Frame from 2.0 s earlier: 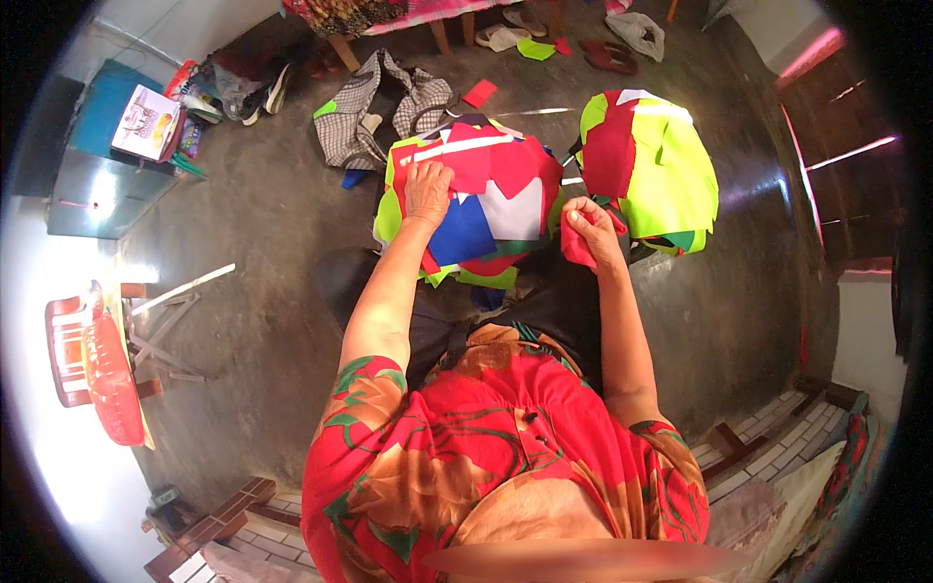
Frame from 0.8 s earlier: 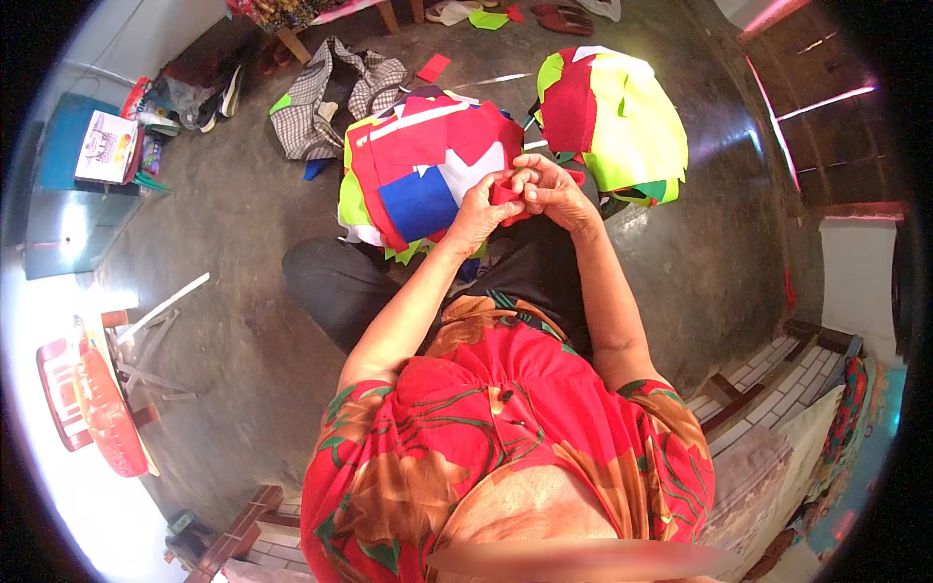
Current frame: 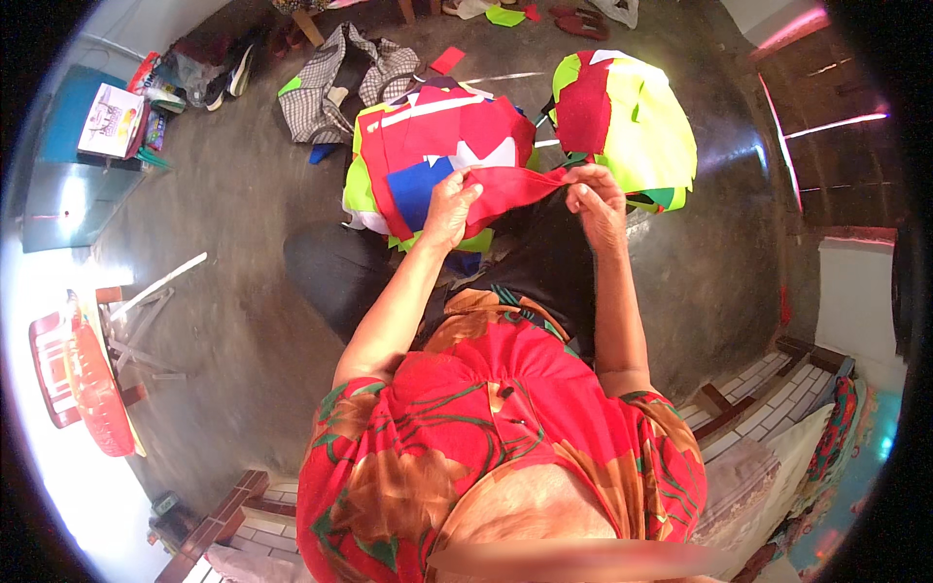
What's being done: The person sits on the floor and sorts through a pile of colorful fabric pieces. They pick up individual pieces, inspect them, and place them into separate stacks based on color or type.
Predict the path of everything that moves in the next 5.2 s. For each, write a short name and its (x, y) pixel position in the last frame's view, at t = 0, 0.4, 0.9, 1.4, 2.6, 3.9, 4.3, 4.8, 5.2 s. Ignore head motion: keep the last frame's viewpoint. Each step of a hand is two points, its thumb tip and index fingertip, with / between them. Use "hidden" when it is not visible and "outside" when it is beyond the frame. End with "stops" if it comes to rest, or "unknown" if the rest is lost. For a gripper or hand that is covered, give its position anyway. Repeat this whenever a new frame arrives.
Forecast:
red fabric piece: (503, 191) (452, 180) (485, 130) (455, 154) stops
left hand: (482, 188)/(484, 167) (442, 173)/(440, 150) (471, 126)/(468, 100) (425, 171)/(408, 152) (449, 146)/(444, 139) (642, 559)/(778, 529) unknown
right hand: (578, 187)/(577, 173) (564, 197)/(565, 184) (565, 196)/(565, 186) (564, 195)/(563, 186) (566, 194)/(564, 185) stops

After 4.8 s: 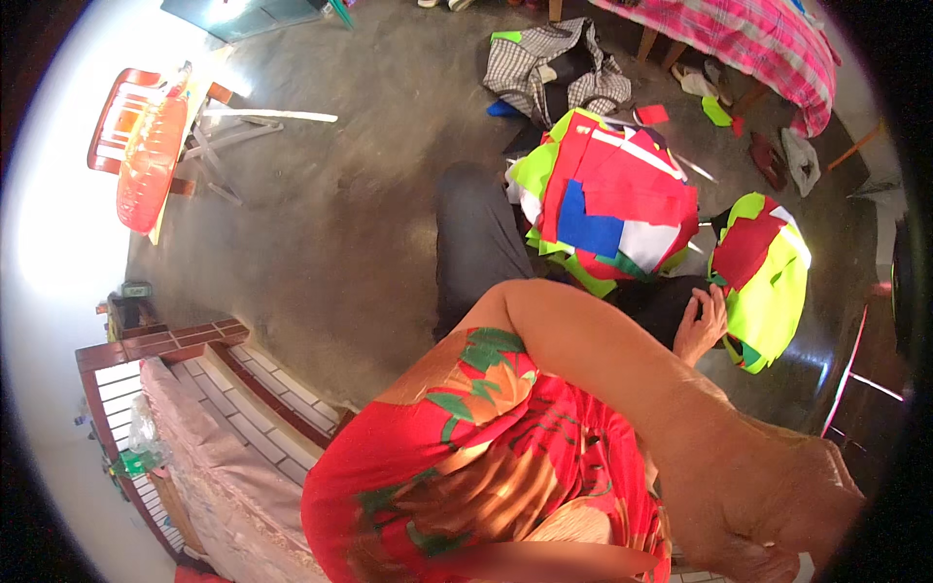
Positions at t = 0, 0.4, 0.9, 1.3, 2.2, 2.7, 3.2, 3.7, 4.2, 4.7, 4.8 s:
neon yellow fabric piece: (774, 300) (774, 300) (774, 300) (774, 300) (774, 300) (774, 300) (758, 293) (776, 285) (764, 302) (729, 299) (716, 290)
neon yellow fabric piece: hidden hidden hidden hidden hidden hidden hidden (765, 292) (752, 307) (715, 304) (706, 299)
right hand: (696, 301)/(698, 295) (696, 300)/(699, 292) (694, 298)/(698, 290) (694, 301)/(697, 293) (691, 302)/(697, 296) (768, 283)/(783, 280) (769, 268)/(771, 266) (793, 299)/(795, 293) (763, 315)/(766, 306) (716, 317)/(717, 309) (698, 320)/(700, 311)

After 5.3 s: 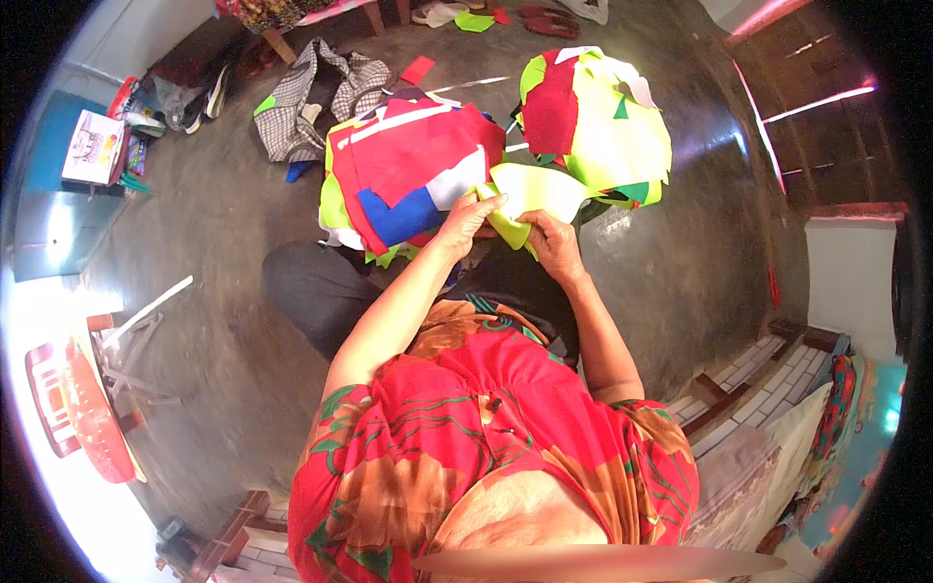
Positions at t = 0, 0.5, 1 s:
neon yellow fabric piece: (506, 208) (460, 203) (431, 181)
left hand: (502, 194)/(503, 193) (457, 194)/(448, 173) (422, 201)/(398, 162)
right hand: (528, 229)/(522, 218) (518, 239)/(513, 226) (533, 225)/(533, 200)

